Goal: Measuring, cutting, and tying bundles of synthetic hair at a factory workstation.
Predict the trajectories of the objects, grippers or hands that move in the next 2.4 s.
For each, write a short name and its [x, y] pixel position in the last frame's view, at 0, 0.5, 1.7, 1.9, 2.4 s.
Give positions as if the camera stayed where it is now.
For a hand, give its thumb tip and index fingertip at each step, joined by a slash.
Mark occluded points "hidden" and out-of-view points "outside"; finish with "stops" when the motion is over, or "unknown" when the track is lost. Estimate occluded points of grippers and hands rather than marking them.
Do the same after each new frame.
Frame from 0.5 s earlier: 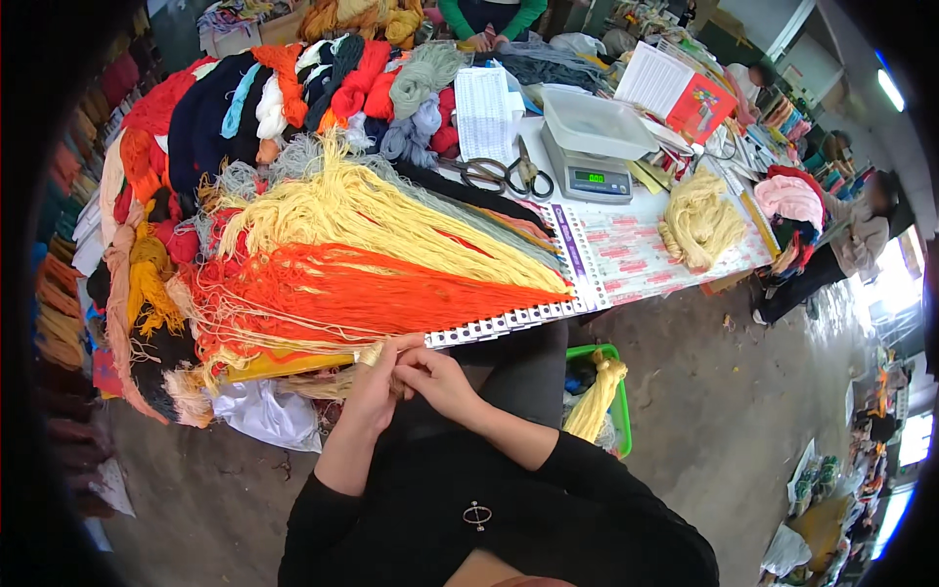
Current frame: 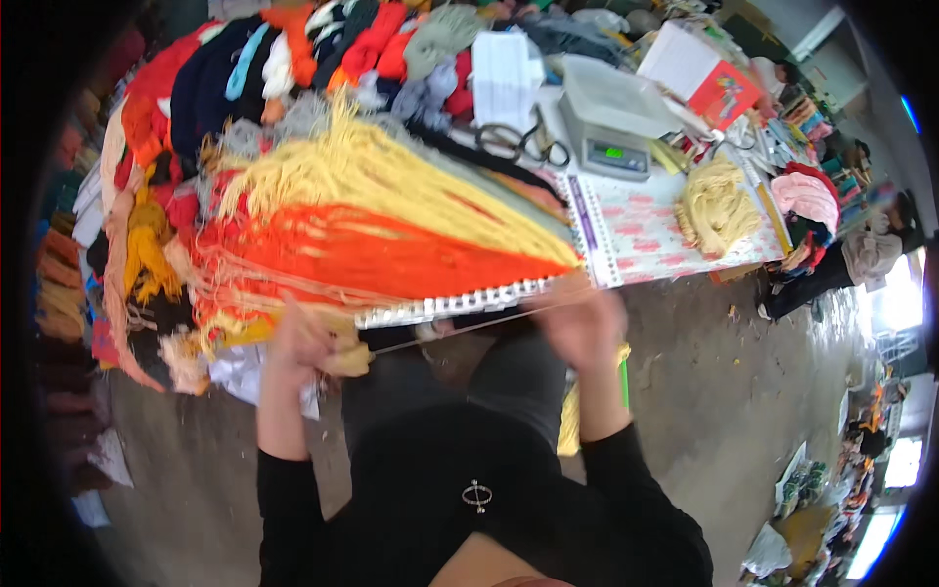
beige thread bundle: [345, 355] [395, 341] [334, 320] [346, 320] [327, 338]
single beige strand: [455, 332] [509, 352] [435, 312] [437, 306] [435, 320]
left hand: [279, 296]/[309, 305] [404, 291]/[428, 298] [361, 280]/[363, 292] [355, 267]/[376, 271] [322, 284]/[338, 289]
right hand: [589, 290]/[582, 306] [474, 298]/[473, 299] [459, 302]/[462, 306] [458, 303]/[461, 306] unknown

